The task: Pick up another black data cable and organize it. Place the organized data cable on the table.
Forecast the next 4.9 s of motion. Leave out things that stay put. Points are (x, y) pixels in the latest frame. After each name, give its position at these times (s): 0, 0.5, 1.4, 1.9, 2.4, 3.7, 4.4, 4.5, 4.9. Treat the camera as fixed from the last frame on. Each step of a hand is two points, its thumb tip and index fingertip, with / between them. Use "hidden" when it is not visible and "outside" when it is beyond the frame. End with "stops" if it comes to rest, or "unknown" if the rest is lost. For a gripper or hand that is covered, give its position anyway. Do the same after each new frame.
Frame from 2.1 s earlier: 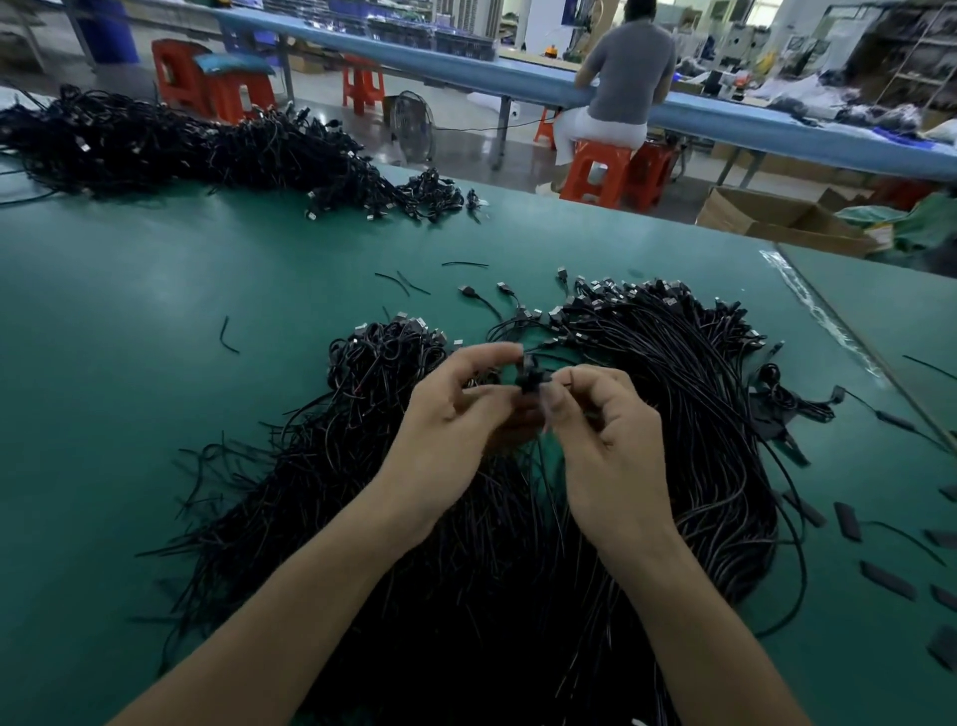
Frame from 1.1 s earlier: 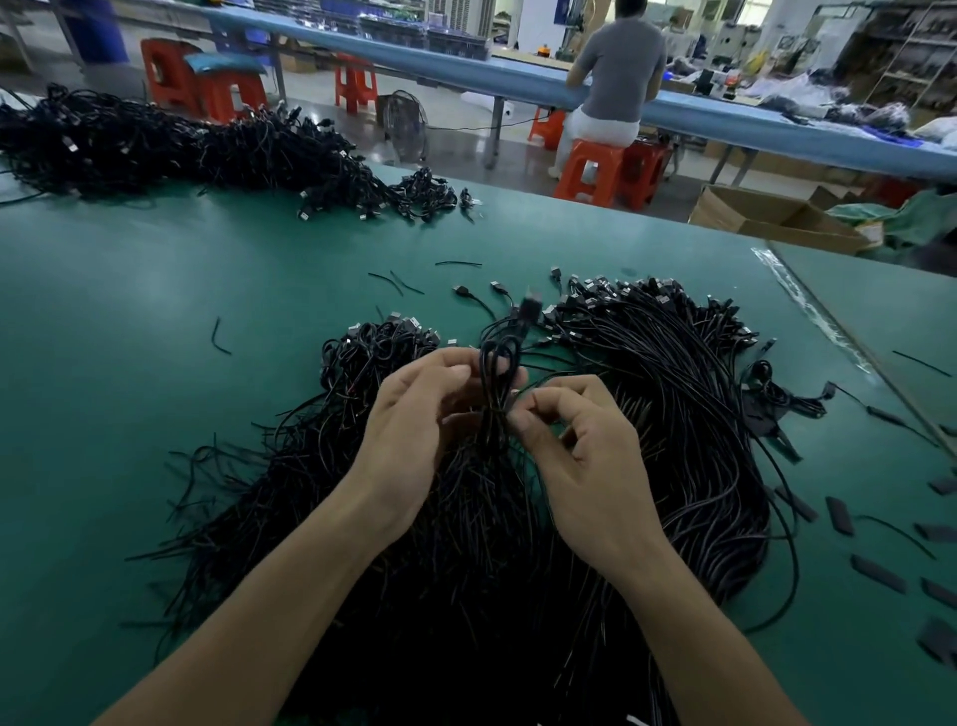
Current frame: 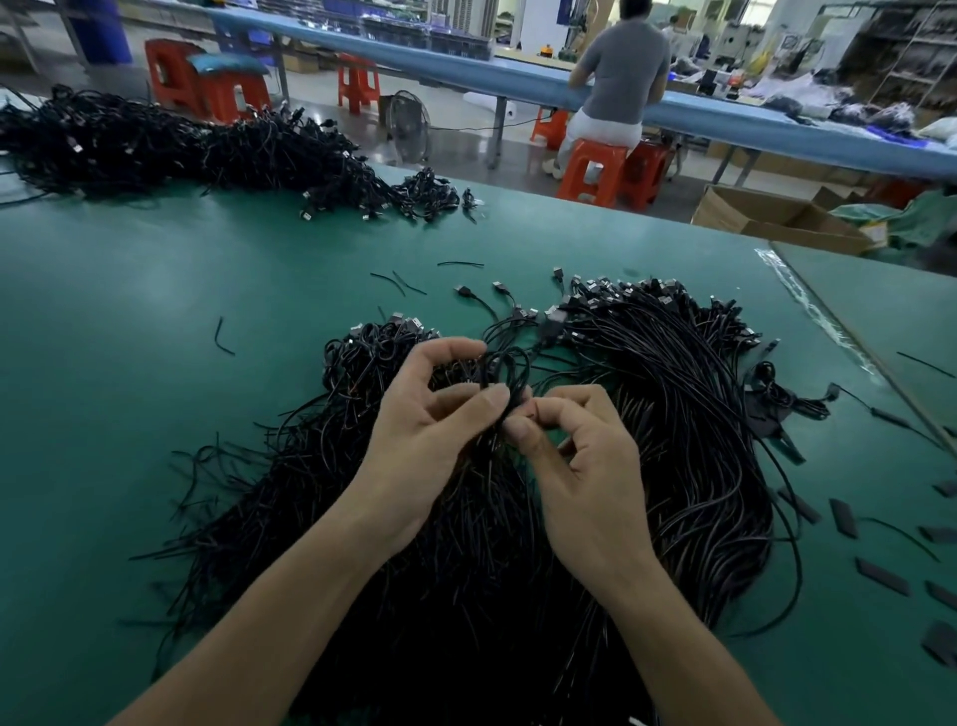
black USB data cable: (504, 386) (500, 367) (470, 372) hidden hidden hidden hidden hidden hidden
black USB data cable: hidden hidden hidden (532, 421) (464, 413) (525, 412) (518, 424) (492, 414) (483, 414)
left hand: (499, 394)/(492, 357) (503, 405)/(503, 347) (461, 372)/(469, 347) (504, 405)/(523, 351) (468, 294)/(508, 340) (571, 309)/(597, 383) (547, 349)/(517, 464) (531, 326)/(519, 418) (493, 349)/(531, 370)
right hand: (504, 418)/(501, 422) (523, 441)/(529, 451) (591, 435)/(590, 414) (538, 408)/(541, 442) (473, 424)/(552, 486) (541, 416)/(529, 445) (561, 362)/(558, 404) (539, 377)/(530, 423) (504, 459)/(529, 506)

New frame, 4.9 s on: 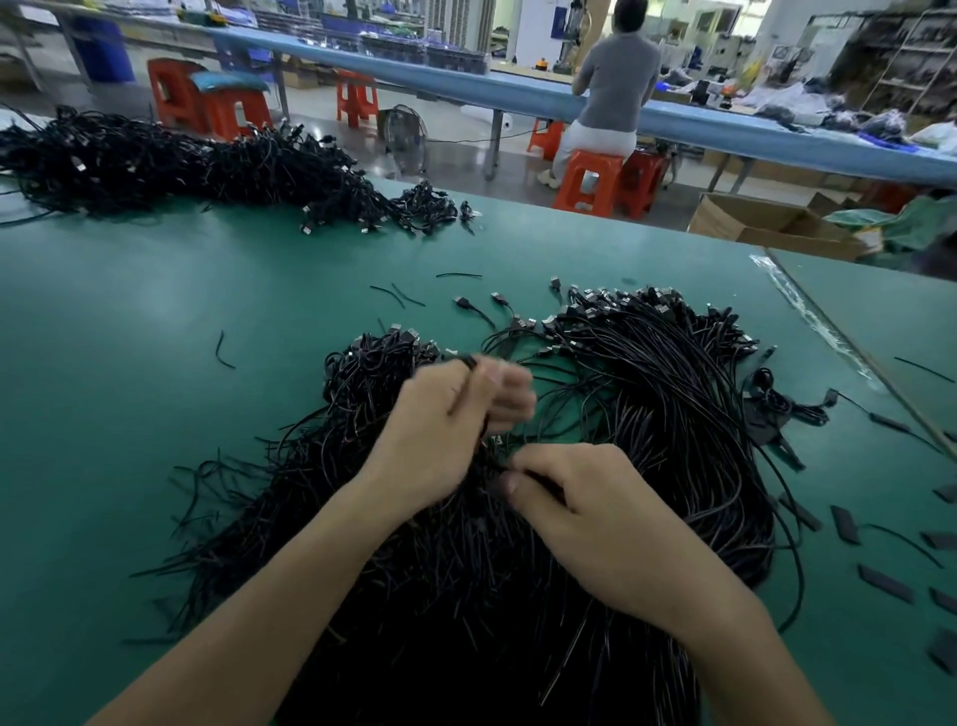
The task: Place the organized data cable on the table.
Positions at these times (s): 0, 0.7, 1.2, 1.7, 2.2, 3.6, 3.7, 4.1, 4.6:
black USB data cable: (481, 427) (449, 405) (498, 461) (500, 480) (487, 466) (409, 381) (419, 382) (431, 391) (479, 427)
left hand: (491, 362)/(528, 382) (441, 294)/(472, 343) (531, 391)/(515, 496) (530, 416)/(486, 478) (503, 391)/(512, 490) (397, 348)/(421, 409) (406, 346)/(434, 402) (423, 336)/(418, 401) (487, 377)/(548, 377)
right hand: (503, 471)/(528, 518) (493, 430)/(477, 452) (518, 441)/(531, 449) (511, 443)/(532, 453) (494, 428)/(509, 438) (450, 530)/(458, 544) (464, 518)/(467, 529) (487, 479)/(482, 489) (499, 428)/(480, 430)

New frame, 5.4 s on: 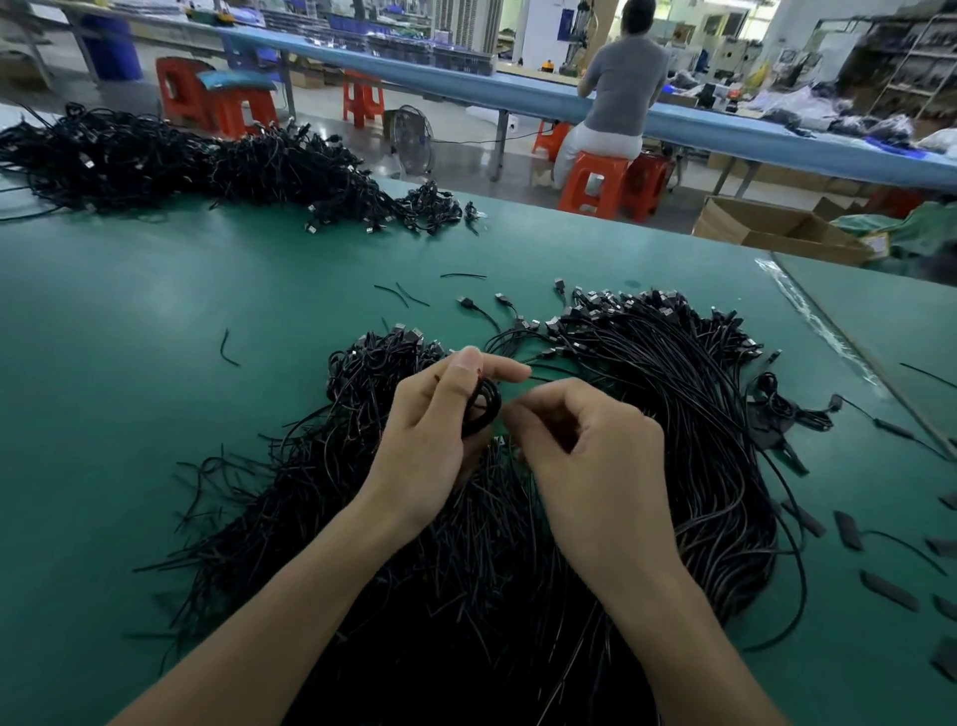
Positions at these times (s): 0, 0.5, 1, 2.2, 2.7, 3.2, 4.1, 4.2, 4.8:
black USB data cable: (478, 407) (474, 391) (480, 477) (495, 495) (539, 400) (519, 401) (512, 426) (512, 461) (524, 400)
left hand: (466, 346)/(529, 373) (449, 328)/(527, 375) (500, 458)/(476, 488) (522, 511)/(526, 493) (553, 415)/(553, 416) (487, 365)/(512, 341) (506, 393)/(509, 426) (547, 435)/(517, 423) (483, 414)/(510, 382)
right hand: (505, 407)/(502, 411) (510, 408)/(505, 403) (485, 459)/(488, 462) (527, 485)/(502, 467) (547, 402)/(564, 405) (532, 420)/(568, 425) (515, 427)/(573, 434) (529, 419)/(580, 430) (533, 422)/(587, 438)

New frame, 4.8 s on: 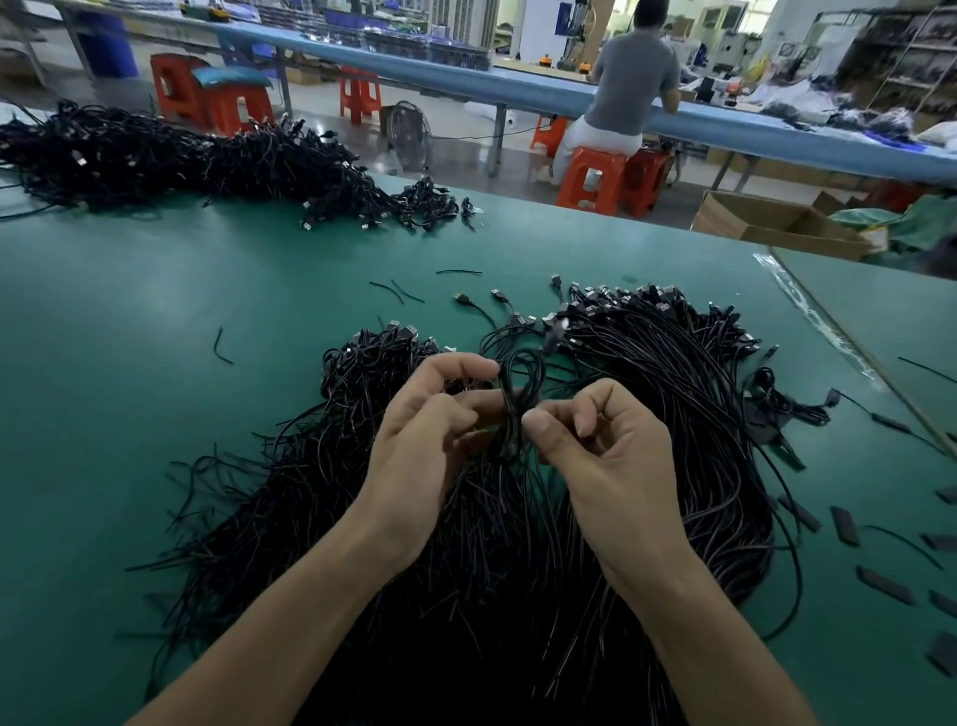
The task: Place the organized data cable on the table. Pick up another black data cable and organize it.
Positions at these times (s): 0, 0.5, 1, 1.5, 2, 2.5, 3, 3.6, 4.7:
black USB data cable: (516, 397) (534, 451) (491, 480) (518, 410) (485, 414) (457, 377) hidden hidden hidden
left hand: (475, 411)/(501, 379) (546, 452)/(515, 409) (527, 420)/(522, 471) (516, 436)/(530, 389) (512, 410)/(520, 412) (457, 383)/(453, 355) (467, 380)/(467, 362) (507, 420)/(518, 385) (474, 325)/(458, 362)
right hand: (525, 419)/(579, 436) (527, 430)/(579, 441) (531, 428)/(556, 447) (524, 422)/(576, 447) (518, 431)/(544, 445) (583, 480)/(591, 492) (579, 443)/(594, 455) (556, 407)/(555, 418) (610, 417)/(596, 409)

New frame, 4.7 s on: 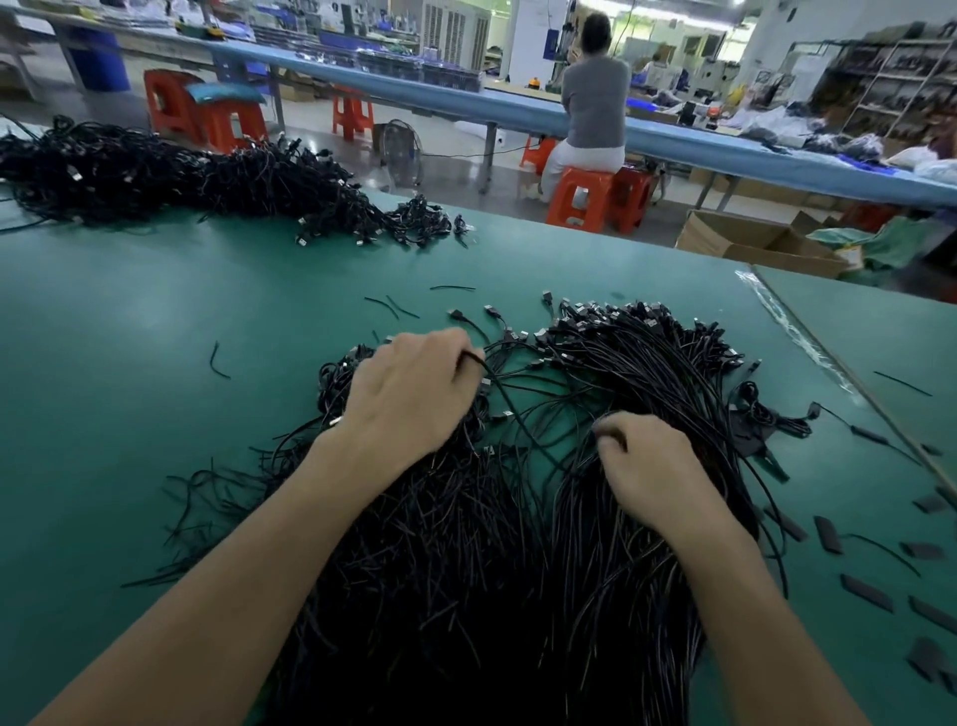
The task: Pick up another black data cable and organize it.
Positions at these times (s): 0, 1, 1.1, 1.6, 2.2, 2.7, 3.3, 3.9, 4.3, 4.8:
black USB data cable: (523, 427) (477, 438) (499, 430) (469, 420) (470, 448) (470, 435) (486, 499) (446, 438) (433, 420) (454, 406)
left hand: (470, 341)/(455, 377) (464, 338)/(503, 343) (516, 381)/(544, 411) (473, 332)/(532, 355) (496, 382)/(468, 455) (489, 381)/(509, 414) (507, 427)/(463, 486) (451, 376)/(463, 459) (429, 352)/(437, 448) (441, 364)/(473, 436)
right hand: (601, 431)/(588, 423) (494, 462)/(504, 502) (509, 418)/(506, 449) (498, 445)/(492, 485) (514, 403)/(513, 429) (479, 480)/(475, 503) (498, 459)/(514, 463) (473, 479)/(507, 495) (481, 561)/(497, 578) (556, 448)/(559, 473)

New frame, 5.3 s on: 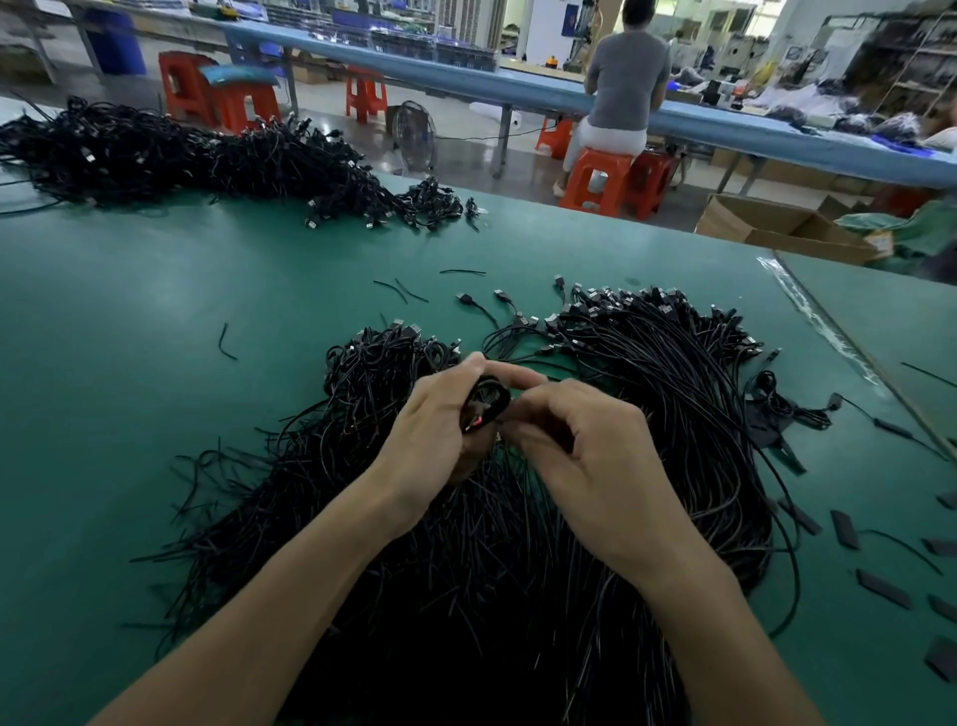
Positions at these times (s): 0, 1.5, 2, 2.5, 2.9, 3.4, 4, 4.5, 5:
black USB data cable: (484, 404) (488, 477) (485, 473) (483, 467) (480, 470) (476, 478) (518, 382) (506, 382) (508, 449)
left hand: (474, 353)/(539, 378) (527, 519)/(510, 500) (522, 507)/(505, 499) (496, 449)/(511, 466) (516, 442)/(539, 454) (513, 448)/(526, 463) (513, 402)/(524, 382) (499, 381)/(512, 391) (476, 436)/(528, 411)
right hand: (508, 425)/(492, 420) (513, 483)/(490, 467) (512, 481)/(489, 463) (519, 456)/(499, 436) (526, 439)/(512, 429) (522, 446)/(501, 442) (528, 395)/(561, 395) (512, 414)/(551, 414) (532, 407)/(577, 407)

